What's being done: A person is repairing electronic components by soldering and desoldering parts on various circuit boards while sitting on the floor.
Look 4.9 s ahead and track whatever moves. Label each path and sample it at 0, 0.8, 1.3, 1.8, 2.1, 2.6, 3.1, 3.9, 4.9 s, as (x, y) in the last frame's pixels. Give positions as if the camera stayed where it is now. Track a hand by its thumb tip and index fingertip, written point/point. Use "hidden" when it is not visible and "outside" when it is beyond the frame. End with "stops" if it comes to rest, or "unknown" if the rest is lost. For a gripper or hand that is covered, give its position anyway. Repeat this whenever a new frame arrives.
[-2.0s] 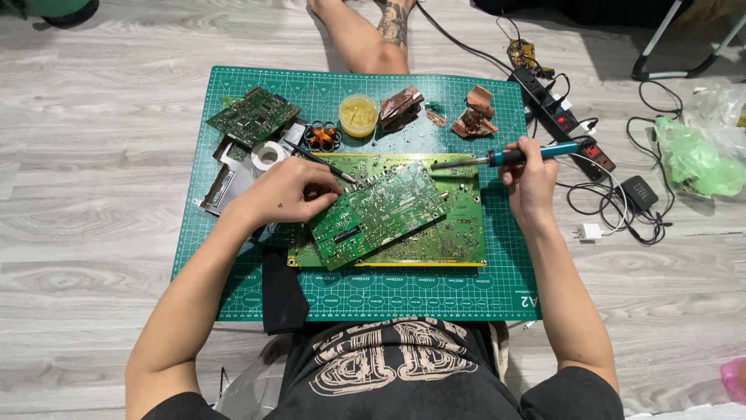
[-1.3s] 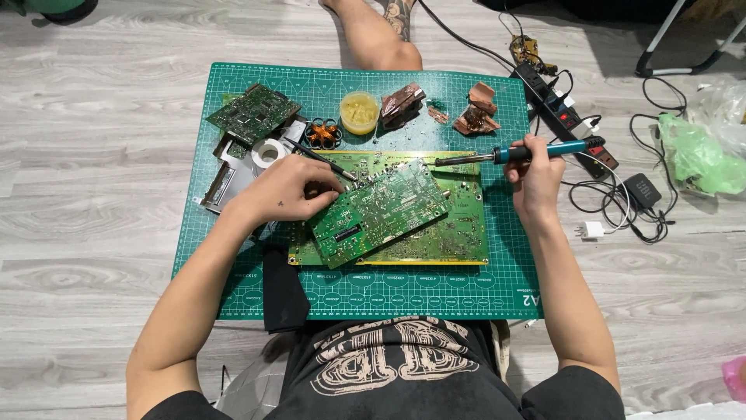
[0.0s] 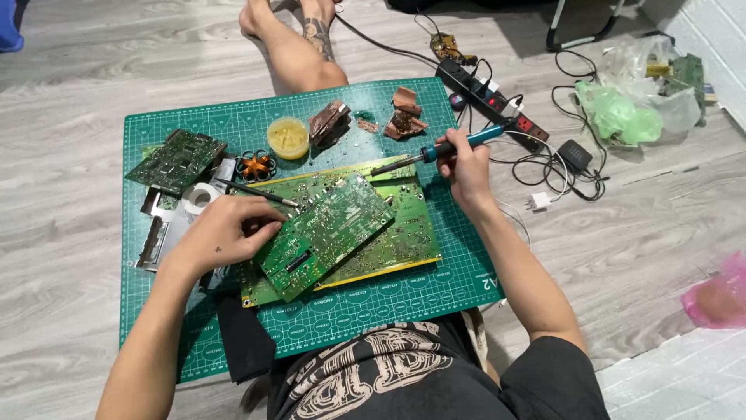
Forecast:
teal soldering iron: (435, 152) (435, 150) (435, 147) (436, 147) (437, 147) (438, 145) (442, 148) (441, 148) (449, 143)
left hand: (275, 227)/(281, 227) (260, 227)/(259, 230) (243, 236)/(260, 232) (241, 244)/(260, 233) (239, 230)/(255, 218) (245, 225)/(255, 221) (245, 227)/(254, 221) (246, 227)/(260, 218) (259, 217)/(261, 212)
right hand: (452, 131)/(441, 141) (450, 126)/(440, 138) (451, 124)/(439, 136) (452, 124)/(442, 135) (454, 123)/(443, 135) (455, 123)/(444, 135) (458, 126)/(447, 136) (456, 126)/(445, 135) (465, 122)/(453, 132)

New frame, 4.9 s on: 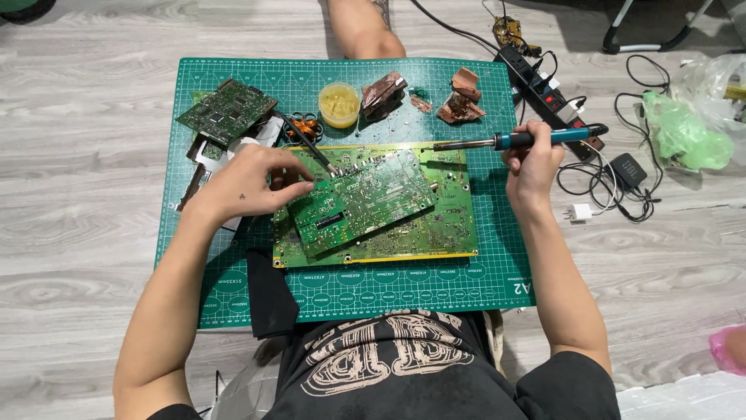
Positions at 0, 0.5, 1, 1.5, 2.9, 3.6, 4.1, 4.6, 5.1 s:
teal soldering iron: (508, 141) (511, 139) (515, 139) (513, 138) (522, 131) stops
green circuit board with ports and yellow transformer: (361, 203) (365, 199) (370, 199) (365, 190) (276, 73) (301, 87) (294, 83) (234, 77) (289, 73)
left hand: (306, 185)/(308, 181) (349, 258)/(349, 149) (345, 246)/(357, 150) (333, 236)/(363, 150) (288, 126)/(183, 84) (311, 140)/(237, 87) (298, 142)/(213, 76) (185, 119)/(244, 80) (294, 144)/(191, 70)
right hand: (532, 121)/(516, 130) (539, 121)/(522, 131) (540, 122)/(523, 132) (541, 120)/(524, 130) (553, 119)/(537, 126) stops

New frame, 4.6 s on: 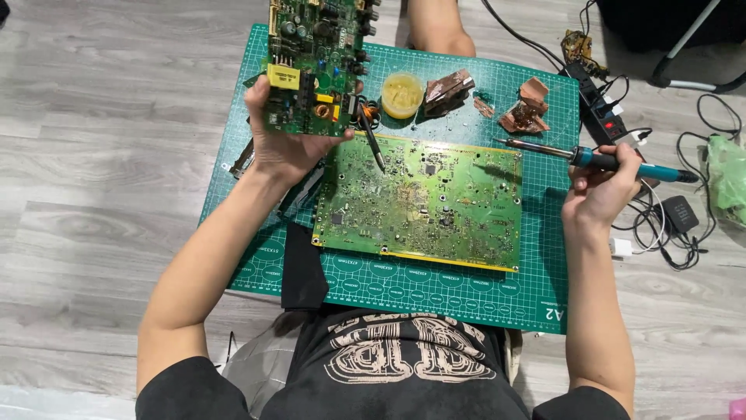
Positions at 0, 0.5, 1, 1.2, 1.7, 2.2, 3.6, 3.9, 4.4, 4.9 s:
green circuit board with ports and yellow transformer: (319, 49) (377, 55) (384, 75) (386, 78) (395, 84) (398, 89) (421, 110) (421, 115) (420, 116) (428, 123)
left hand: (268, 83)/(324, 53) (361, 127)/(287, 34) (368, 121)/(326, 66) (360, 125)/(332, 70) (367, 136)/(331, 87) (374, 142)/(334, 89) (379, 155)/(341, 128) (380, 160)/(339, 136) (381, 156)/(345, 139) (381, 160)/(372, 133)

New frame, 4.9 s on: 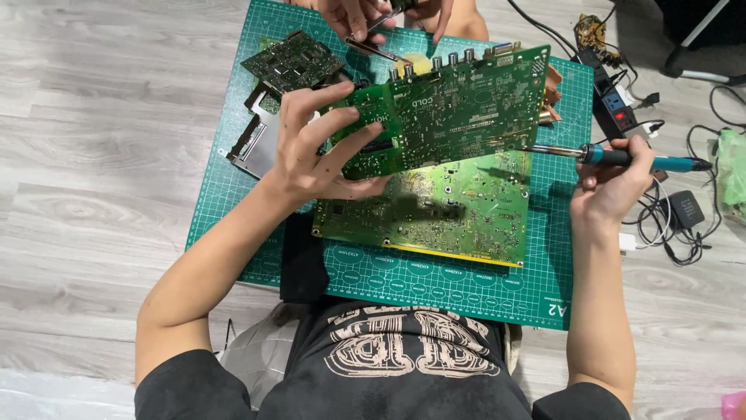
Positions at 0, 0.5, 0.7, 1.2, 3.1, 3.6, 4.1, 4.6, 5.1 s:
green circuit board with ports and yellow transformer: (441, 114) (437, 85) (390, 50) (380, 62) (365, 127) (363, 135) (361, 129) (360, 125) (353, 122)
left hand: (389, 153)/(381, 124) (386, 159)/(360, 87) (338, 127)/(353, 61) (323, 109)/(373, 82) (345, 142)/(404, 170) (355, 155)/(409, 174) (325, 162)/(391, 166) (351, 159)/(407, 167) (333, 153)/(399, 161)

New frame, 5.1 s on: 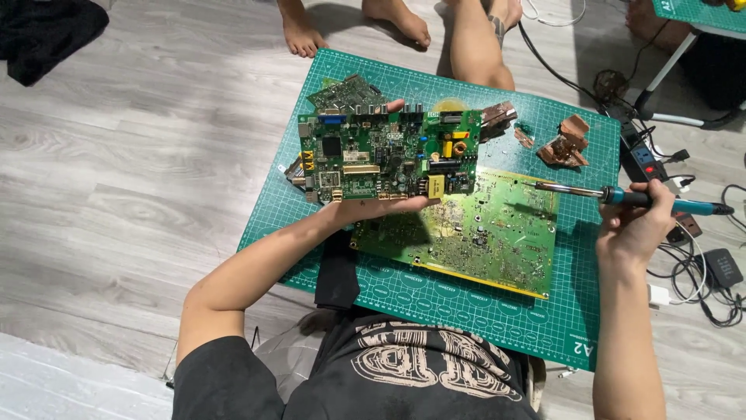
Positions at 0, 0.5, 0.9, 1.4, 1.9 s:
left hand: (368, 180)/(429, 192) (389, 191)/(435, 201) (375, 183)/(432, 191) (381, 190)/(434, 196) (390, 178)/(433, 198)

